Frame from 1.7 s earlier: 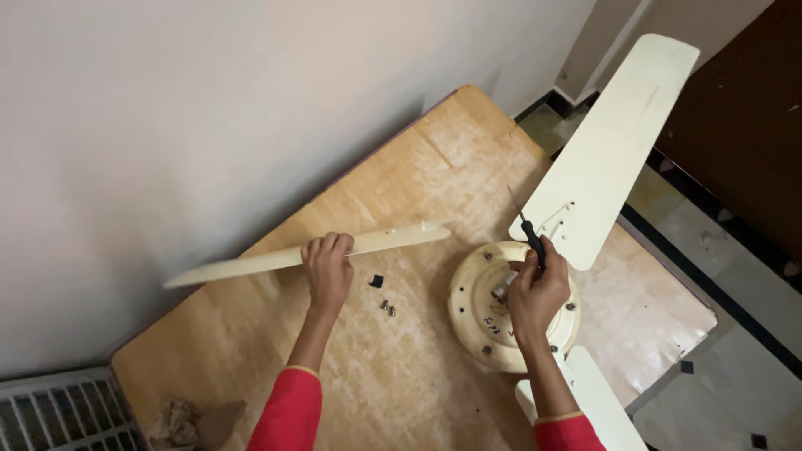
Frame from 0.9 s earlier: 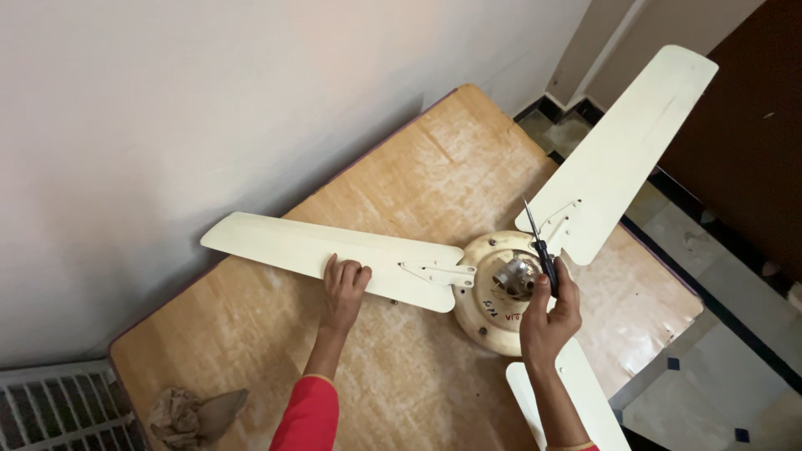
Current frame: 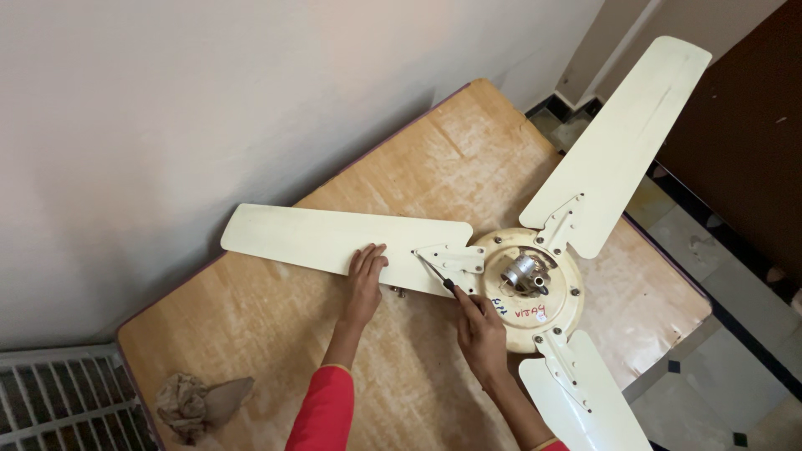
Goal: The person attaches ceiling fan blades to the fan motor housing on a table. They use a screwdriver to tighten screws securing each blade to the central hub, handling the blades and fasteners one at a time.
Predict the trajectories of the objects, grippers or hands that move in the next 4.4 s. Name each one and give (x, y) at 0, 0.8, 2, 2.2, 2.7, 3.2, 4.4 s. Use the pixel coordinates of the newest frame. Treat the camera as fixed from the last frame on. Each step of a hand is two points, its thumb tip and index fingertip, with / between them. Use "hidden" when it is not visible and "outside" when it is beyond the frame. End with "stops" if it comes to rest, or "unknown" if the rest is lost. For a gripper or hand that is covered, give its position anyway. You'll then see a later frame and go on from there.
black-handled screwdriver: (447, 283) (459, 305) (444, 339) stops
left hand: (371, 274)/(385, 263) (381, 283)/(392, 263) (387, 287)/(407, 268) (383, 285)/(407, 269) (406, 289)/(419, 258) (408, 276)/(435, 256) (412, 287)/(433, 260)
right hand: (464, 314)/(459, 288) (470, 333)/(477, 314) (420, 324)/(409, 292) (401, 311)/(396, 287) (431, 335)/(426, 321) (443, 340)/(437, 326) (514, 244)/(510, 234)

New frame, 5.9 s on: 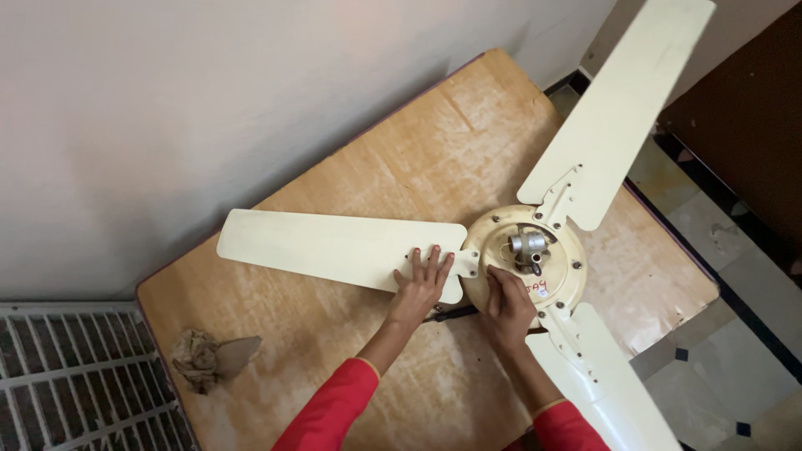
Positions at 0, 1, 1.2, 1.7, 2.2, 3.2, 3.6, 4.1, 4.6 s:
cream fan blade: (343, 252) (344, 236) (346, 242) (343, 237) (349, 233) (346, 240) (345, 242) (344, 243) (342, 253)
small metal screw: (490, 269) (502, 261) (502, 260) (500, 255) (484, 236) (477, 245) (476, 247) stops
right hand: (493, 277)/(494, 268) (503, 268)/(504, 260) (504, 268)/(506, 259) (507, 265)/(506, 254) (491, 237)/(486, 229) (485, 246)/(477, 238) (482, 247)/(473, 239) (486, 249)/(474, 245) (486, 248)/(475, 246)

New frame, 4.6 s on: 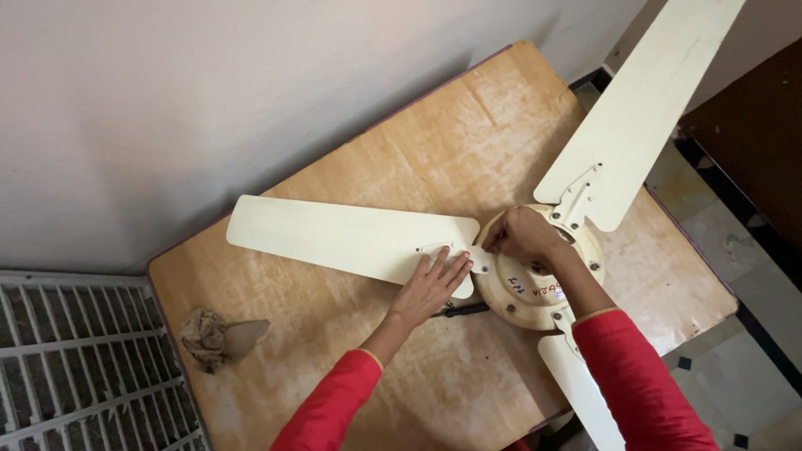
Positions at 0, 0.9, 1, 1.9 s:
cream fan blade: (353, 243) (349, 245) (348, 244) (350, 260)
left hand: (448, 286)/(469, 259) (435, 309)/(467, 223) stops
right hand: (501, 248)/(489, 245) (495, 250)/(482, 245) (495, 249)/(481, 245) (489, 258)/(482, 249)

